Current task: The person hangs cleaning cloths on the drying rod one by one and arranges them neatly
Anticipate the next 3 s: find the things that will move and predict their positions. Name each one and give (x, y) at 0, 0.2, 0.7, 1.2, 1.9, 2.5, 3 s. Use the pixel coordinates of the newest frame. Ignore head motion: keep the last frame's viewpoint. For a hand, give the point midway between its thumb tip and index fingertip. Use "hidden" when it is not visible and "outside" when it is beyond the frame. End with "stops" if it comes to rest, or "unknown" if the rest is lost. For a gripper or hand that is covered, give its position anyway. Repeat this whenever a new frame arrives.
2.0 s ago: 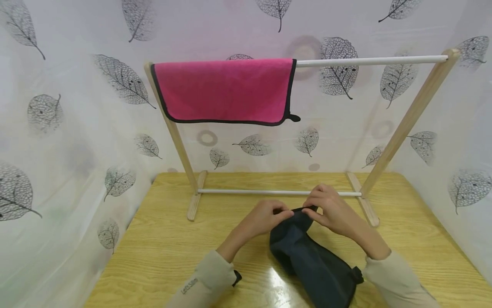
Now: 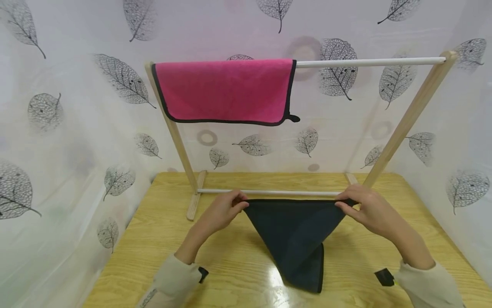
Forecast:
dark navy cleaning cloth: (297, 236) (294, 230) (292, 222) (294, 208) (303, 195) (312, 193) (326, 186)
left hand: (248, 205) (244, 199) (243, 194) (244, 178) (243, 163) (253, 160) (266, 150)
right hand: (336, 205) (341, 206) (349, 204) (363, 187) (385, 175) (397, 172) (416, 159)

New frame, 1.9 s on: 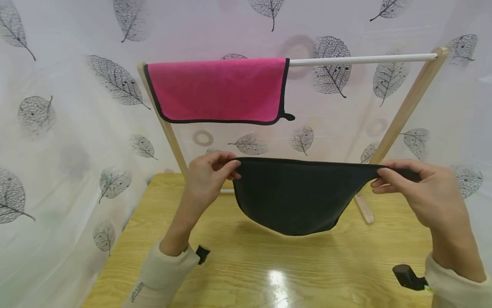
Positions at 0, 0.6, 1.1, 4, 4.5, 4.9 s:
dark navy cleaning cloth: (299, 193) (307, 191) (321, 184) (362, 90) (356, 86) (353, 81)
left hand: (238, 163) (248, 159) (261, 149) (307, 47) (307, 35) (308, 25)
right hand: (379, 172) (391, 168) (410, 155) unknown

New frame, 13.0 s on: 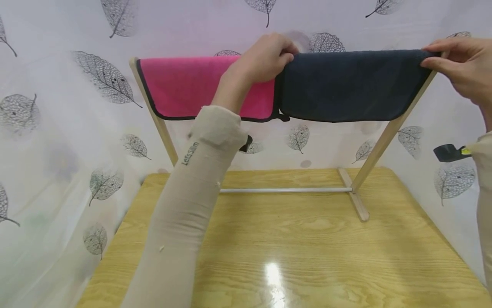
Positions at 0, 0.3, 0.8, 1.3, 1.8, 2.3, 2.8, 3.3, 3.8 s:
left hand: (296, 55) (297, 54) (289, 29) (246, 31) (221, 70) (200, 113) (200, 149) (206, 170) (212, 186)
right hand: (426, 51) (425, 51) (435, 39) (448, 37) (418, 63) (389, 105) (369, 143) (355, 167) (341, 187)

